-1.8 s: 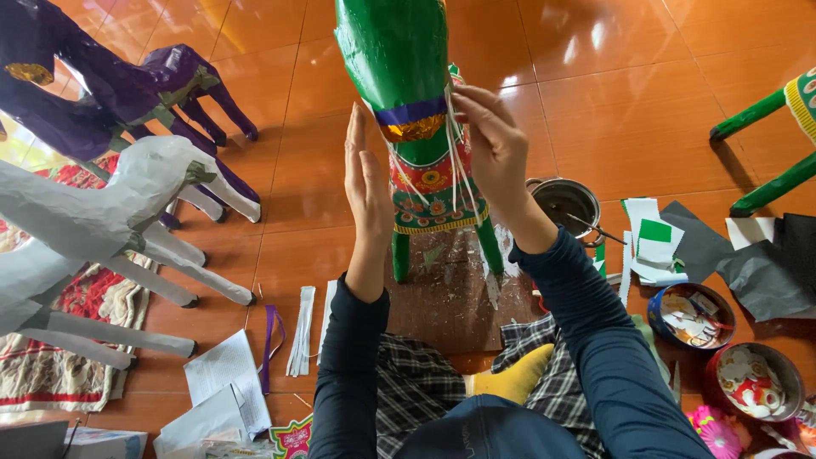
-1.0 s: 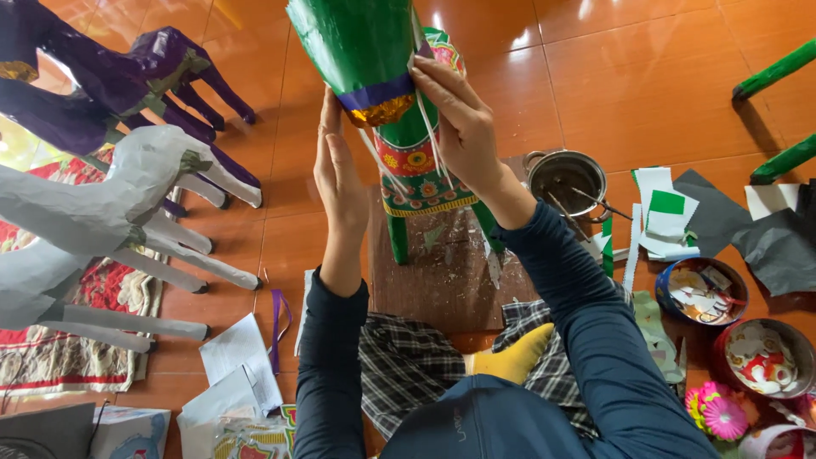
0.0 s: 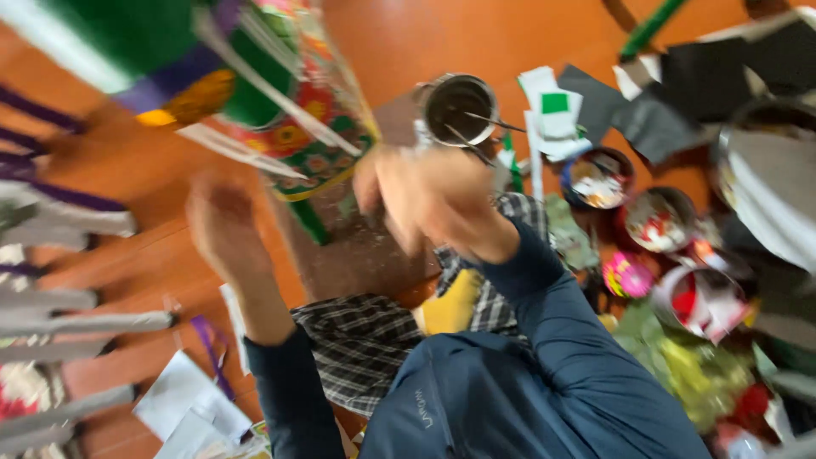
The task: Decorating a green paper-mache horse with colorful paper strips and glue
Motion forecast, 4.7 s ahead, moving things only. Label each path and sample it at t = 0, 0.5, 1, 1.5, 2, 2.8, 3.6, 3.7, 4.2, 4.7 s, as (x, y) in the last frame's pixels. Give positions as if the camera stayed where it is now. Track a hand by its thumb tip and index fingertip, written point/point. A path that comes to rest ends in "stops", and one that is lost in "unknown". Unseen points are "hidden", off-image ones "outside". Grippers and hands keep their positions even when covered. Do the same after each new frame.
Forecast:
black and white paper eye cutout: hidden hidden hidden hidden hidden hidden (612, 194) (613, 194) (587, 195) (593, 204)
left hand: (202, 195)/(213, 179) (413, 283)/(418, 280) (405, 282)/(409, 276) (407, 286)/(412, 282) (406, 285)/(411, 281) (414, 281)/(417, 275) (433, 285)/(441, 279) (431, 283)/(438, 277) (447, 280)/(451, 272) (446, 280)/(451, 273)
right hand: (413, 218)/(412, 245) (457, 329)/(467, 336) (457, 271)/(462, 267) (611, 207)/(608, 211) (589, 197)/(593, 194) (606, 189)/(609, 182) (606, 197)/(614, 182) (605, 197)/(616, 182) (591, 198)/(595, 185) (598, 198)/(594, 192)

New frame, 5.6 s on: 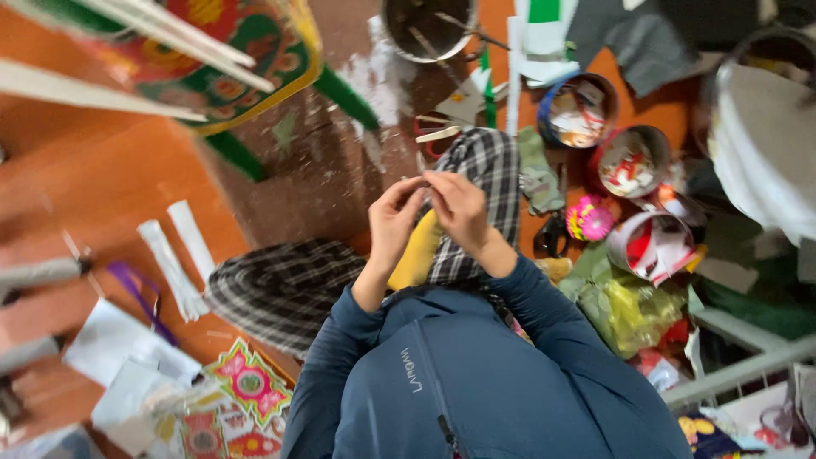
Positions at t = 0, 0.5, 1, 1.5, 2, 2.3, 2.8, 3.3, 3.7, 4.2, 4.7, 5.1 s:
black and white paper eye cutout: (422, 167) (415, 200) (408, 211) (401, 213) (392, 225) (393, 221) (382, 219) (375, 213) (286, 146) outside outside outside
black and white paper eye cutout: hidden hidden hidden hidden hidden hidden hidden hidden (545, 84) (483, 115) outside outside
left hand: (425, 194)/(424, 179) (417, 210)/(421, 200) (404, 213)/(411, 202) (399, 215)/(405, 202) (392, 224)/(392, 212) (392, 219)/(392, 208) (378, 216)/(381, 205) (369, 210)/(373, 203) (188, 155)/(183, 146) outside unknown
right hand: (429, 185)/(423, 173) (473, 173)/(471, 172) (577, 174)/(579, 164) (585, 174)/(591, 167) (585, 169)/(584, 171) (584, 126)/(584, 126) (571, 82)/(577, 84) (569, 117)/(578, 120) (553, 78)/(551, 69) (483, 113)/(483, 103) outside unknown

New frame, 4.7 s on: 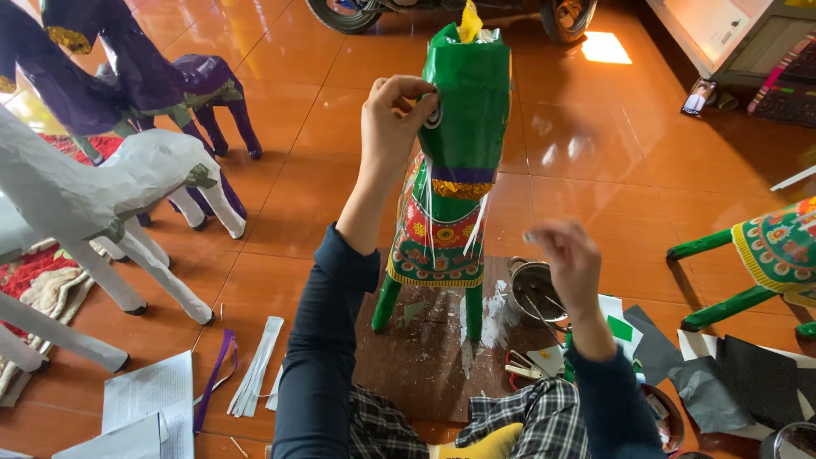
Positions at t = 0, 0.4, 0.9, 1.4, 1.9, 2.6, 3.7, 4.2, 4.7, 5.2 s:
black and white paper eye cutout: (432, 112) (425, 103) (422, 105) (419, 100) (420, 96) (420, 96) hidden hidden hidden hidden
black and white paper eye cutout: (529, 237) (521, 103) (528, 97) (540, 88) (567, 107) stops
left hand: (434, 101)/(431, 91) (418, 100)/(419, 92) (421, 106)/(424, 93) (416, 108)/(421, 91) (394, 118)/(401, 104) (378, 176)/(385, 166) outside stops
right hand: (536, 235)/(532, 231) (508, 105)/(520, 95) (500, 107)/(515, 104) (491, 109)/(495, 84) (535, 110)/(525, 101) (522, 205)/(522, 200) outside outside outside outside

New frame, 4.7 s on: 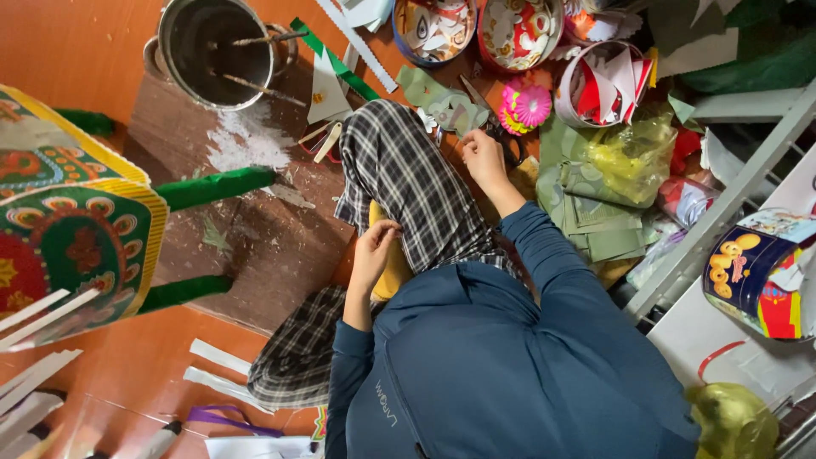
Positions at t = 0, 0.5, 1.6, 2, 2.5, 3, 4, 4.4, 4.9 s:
white fringed paper cutout: hidden hidden hidden hidden hidden hidden (496, 42) (228, 298) (241, 342)
left hand: (393, 231)/(401, 227) (395, 230)/(403, 226) (391, 231)/(399, 227) (390, 228)/(399, 224) (389, 226)/(395, 222) (388, 228)/(395, 225) (391, 219)/(373, 191) (249, 292)/(238, 294) (247, 332)/(239, 315)
right hand: (465, 149)/(460, 143) (458, 148)/(465, 155) (502, 142)/(499, 142) (488, 151)/(490, 144) (610, 71)/(604, 58) (598, 55)/(604, 58) (495, 36)/(501, 5) (222, 299)/(211, 294) (234, 358)/(227, 358)

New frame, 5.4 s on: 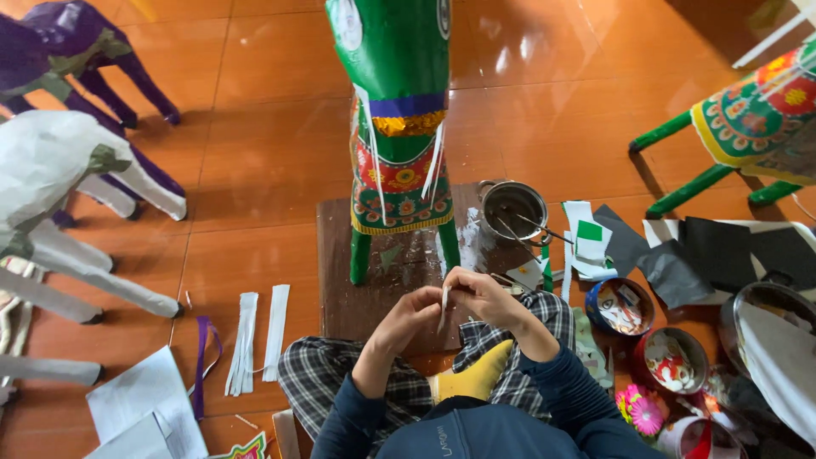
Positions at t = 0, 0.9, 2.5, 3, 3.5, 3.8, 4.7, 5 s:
white fringed paper cutout: (444, 305) (429, 196) (398, 2) (396, 4) (397, 13) stops
left hand: (445, 311)/(450, 299) (443, 201)/(429, 188) (401, 24)/outside (381, 27)/outside (379, 88)/(377, 42) (379, 100)/(375, 54) (374, 101)/(368, 59) (383, 114)/(381, 68)
right hand: (447, 295)/(443, 299) (439, 186)/(444, 182) unknown

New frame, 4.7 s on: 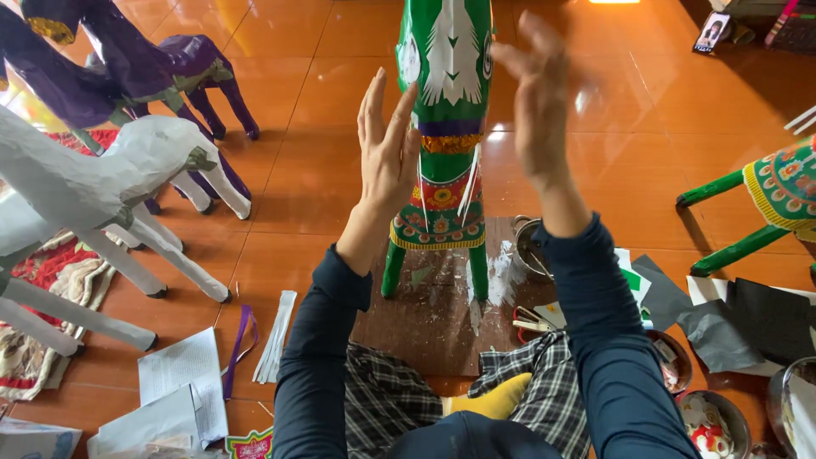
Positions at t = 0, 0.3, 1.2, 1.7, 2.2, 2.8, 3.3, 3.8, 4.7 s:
left hand: (418, 126)/(418, 90) (424, 138)/(428, 99) (428, 131)/(431, 90) (422, 136)/(428, 93) (440, 63)/(447, 25) (430, 110)/(440, 66) (412, 279)/(414, 271) outside outside
right hand: (525, 87)/(487, 52) (484, 135)/(472, 92) (460, 142)/(463, 94) (503, 120)/(493, 100) (489, 69)/(490, 27) (545, 196)/(551, 171) (684, 453)/(686, 456) outside (683, 448)/(690, 435)

